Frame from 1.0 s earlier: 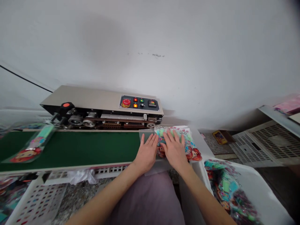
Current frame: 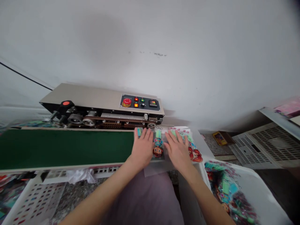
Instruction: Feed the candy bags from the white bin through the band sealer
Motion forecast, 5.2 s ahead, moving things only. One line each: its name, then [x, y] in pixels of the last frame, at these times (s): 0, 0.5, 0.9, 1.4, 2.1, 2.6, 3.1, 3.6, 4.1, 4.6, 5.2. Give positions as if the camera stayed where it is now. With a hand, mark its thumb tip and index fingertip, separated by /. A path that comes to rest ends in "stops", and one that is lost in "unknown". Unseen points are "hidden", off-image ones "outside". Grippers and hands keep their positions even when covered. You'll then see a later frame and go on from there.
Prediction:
cartoon candy bag: [141, 142] [90, 144] [90, 144] hidden hidden hidden hidden hidden hidden hidden hidden
cartoon candy bag: [158, 144] [142, 144] [103, 142] [103, 142] hidden hidden hidden hidden hidden hidden hidden
cartoon candy bag: hidden [162, 143] [163, 145] [141, 143] [70, 144] [70, 144] hidden hidden hidden hidden hidden
cartoon candy bag: hidden hidden hidden [158, 144] [141, 143] [96, 141] [96, 141] hidden hidden hidden hidden
cartoon candy bag: hidden hidden hidden hidden [158, 144] [152, 143] [111, 141] [111, 141] hidden hidden hidden
cartoon candy bag: hidden hidden hidden hidden hidden [162, 143] [159, 144] [127, 142] [127, 142] [127, 142] hidden
cartoon candy bag: hidden hidden hidden hidden hidden hidden [170, 144] [164, 144] [142, 143] [96, 143] [96, 143]
cartoon candy bag: hidden hidden hidden hidden hidden hidden hidden [180, 145] [164, 144] [157, 144] [107, 143]
cartoon candy bag: hidden hidden hidden hidden hidden hidden hidden hidden hidden [169, 145] [159, 144]
left hand: [155, 143]/[155, 134] [147, 145]/[147, 135] [169, 155]/[170, 144] [152, 147]/[151, 138] [154, 146]/[151, 136] [156, 148]/[158, 138] [163, 150]/[165, 140] [162, 146]/[162, 138] [150, 145]/[150, 136] [161, 149]/[161, 139] [158, 147]/[160, 138]
right hand: [166, 143]/[165, 134] [157, 142]/[157, 133] [175, 146]/[173, 138] [162, 145]/[162, 137] [163, 145]/[164, 136] [164, 147]/[164, 138] [171, 147]/[169, 138] [181, 143]/[180, 136] [161, 141]/[164, 133] [169, 145]/[171, 136] [164, 146]/[163, 138]

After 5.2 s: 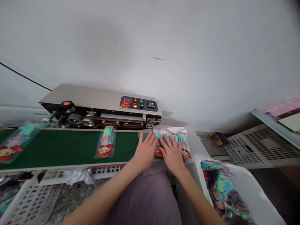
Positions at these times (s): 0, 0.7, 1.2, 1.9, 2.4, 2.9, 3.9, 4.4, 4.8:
cartoon candy bag: [157, 144] [136, 142] [89, 141] [89, 141] hidden hidden hidden hidden hidden
cartoon candy bag: hidden [160, 144] [160, 145] [158, 144] [157, 145] [130, 142] [21, 143] hidden hidden
cartoon candy bag: hidden hidden hidden hidden [166, 144] [158, 144] [153, 144] [115, 142] [115, 142]
cartoon candy bag: hidden hidden hidden hidden hidden hidden [163, 145] [158, 145] [137, 143]
cartoon candy bag: hidden hidden hidden hidden hidden hidden hidden [166, 144] [160, 143]
left hand: [156, 147]/[159, 138] [145, 144]/[146, 136] [162, 149]/[163, 140] [159, 149]/[159, 139] [160, 149]/[160, 139] [153, 144]/[152, 136] [154, 146]/[157, 137] [162, 148]/[162, 138] [150, 142]/[149, 133]
right hand: [162, 146]/[161, 138] [157, 146]/[157, 136] [165, 145]/[168, 137] [162, 132]/[155, 130] [168, 142]/[168, 135] [161, 142]/[160, 136] [163, 144]/[161, 136] [166, 145]/[165, 138] [172, 144]/[173, 137]

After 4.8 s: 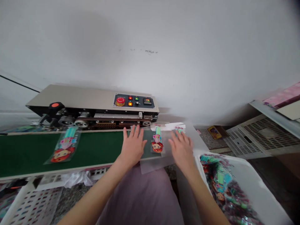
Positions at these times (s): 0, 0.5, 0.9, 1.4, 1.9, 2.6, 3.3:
cartoon candy bag: [135, 141] [85, 144] [85, 144] hidden hidden hidden hidden
cartoon candy bag: [157, 141] [147, 141] [111, 143] [111, 143] hidden hidden hidden
cartoon candy bag: [178, 141] [162, 141] [160, 141] [153, 141] [120, 141] [120, 141] hidden
cartoon candy bag: hidden [180, 142] [179, 140] [178, 140] [163, 139] [147, 140] [76, 145]
cartoon candy bag: hidden [185, 142] [183, 140] [182, 140] [168, 139] [161, 140] [139, 142]
left hand: [147, 140]/[146, 131] [152, 143]/[152, 135] [168, 147]/[166, 137] [157, 148]/[158, 139] [151, 143]/[153, 136] [150, 147]/[151, 137] [141, 195]/[147, 182]
right hand: [171, 140]/[171, 133] [156, 142]/[159, 133] [180, 142]/[179, 136] [176, 141]/[179, 135] [166, 140]/[166, 134] [159, 144]/[160, 134] [136, 145]/[139, 133]

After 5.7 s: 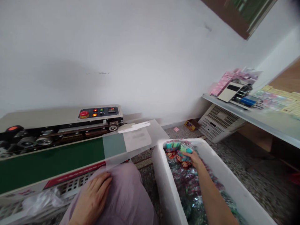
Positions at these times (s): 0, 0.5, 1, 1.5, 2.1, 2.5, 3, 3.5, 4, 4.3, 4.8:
bunch of candy bags: [185, 156] [196, 162] [129, 132] [124, 137] [137, 137] [143, 138] [142, 138] [142, 138] [142, 138] [140, 138] [138, 137]
cartoon candy bag: hidden hidden hidden hidden hidden [125, 142] [124, 141] [124, 142] [123, 143] [121, 142] [112, 143]
left hand: [107, 187]/[113, 180] [118, 189]/[123, 179] [126, 142]/[122, 125] [120, 141]/[122, 138] [129, 140]/[129, 137] [124, 139]/[123, 131] [128, 144]/[129, 135] [128, 144]/[127, 135] [128, 144]/[128, 135] [128, 144]/[128, 135] [115, 144]/[113, 137]
right hand: [183, 152]/[184, 149] [196, 158]/[197, 152] [125, 136]/[137, 121] [121, 139]/[126, 135] [136, 135]/[139, 132] [139, 136]/[143, 124] [131, 130]/[125, 130] [131, 130]/[125, 131] [130, 129]/[125, 132] [135, 137]/[134, 133] [124, 140]/[123, 134]

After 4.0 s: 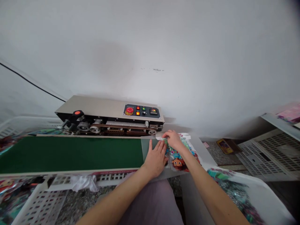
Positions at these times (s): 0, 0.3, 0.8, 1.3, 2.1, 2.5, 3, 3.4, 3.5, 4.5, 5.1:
cartoon candy bag: [164, 153] [164, 152] [151, 148] [106, 150] [106, 150] hidden hidden hidden hidden hidden hidden
cartoon candy bag: hidden hidden [161, 148] [159, 152] [156, 147] [31, 154] [31, 154] [31, 154] [31, 154] hidden hidden
cartoon candy bag: hidden hidden hidden [169, 150] [167, 149] [161, 151] [160, 152] [155, 150] [147, 148] [39, 153] hidden
cartoon candy bag: hidden hidden hidden hidden hidden hidden hidden [170, 154] [166, 152] [169, 162] [158, 215]
left hand: [169, 156]/[167, 144] [169, 156]/[168, 144] [154, 150]/[152, 141] [165, 156]/[165, 146] [159, 154]/[160, 144] [156, 155]/[156, 146] [166, 159]/[165, 147] [160, 156]/[159, 145] [151, 152]/[152, 143] [163, 153]/[162, 147] [159, 184]/[159, 188]
right hand: [169, 137]/[163, 138] [178, 150]/[175, 144] [164, 149]/[163, 141] [170, 149]/[168, 143] [167, 150]/[164, 143] [163, 141]/[162, 137] [172, 147]/[169, 143] [165, 154]/[167, 145] [160, 149]/[164, 141] [171, 151]/[172, 154] [165, 192]/[163, 188]

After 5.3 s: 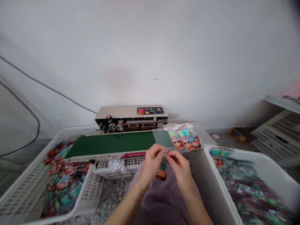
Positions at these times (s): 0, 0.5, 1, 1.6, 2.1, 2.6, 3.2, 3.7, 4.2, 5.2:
cartoon candy bag: [162, 166] [175, 192] outside [188, 140] [178, 139] [169, 134] [167, 136] [148, 136] [148, 136] hidden
cartoon candy bag: hidden hidden hidden [175, 137] [166, 136] [142, 138] [142, 138] hidden hidden hidden
cartoon candy bag: hidden hidden hidden hidden hidden hidden hidden [172, 135] [167, 137] [132, 139]
cartoon candy bag: hidden hidden hidden hidden hidden hidden hidden hidden [172, 137] [165, 136]
left hand: [166, 150]/[167, 154] [177, 175]/[180, 180] [180, 196]/[177, 195] [177, 143]/[178, 140] [169, 142]/[169, 134] [171, 139]/[171, 134] [171, 142]/[170, 134] [167, 138]/[167, 133] [169, 141]/[170, 135] [168, 141]/[167, 135]
right hand: [167, 156]/[167, 158] [180, 180]/[180, 176] [182, 199]/[180, 200] [192, 133]/[193, 135] [182, 133]/[183, 136] [170, 126]/[169, 125] [179, 141]/[180, 134] [173, 136]/[173, 130] [172, 137]/[172, 131] [170, 138]/[172, 132]

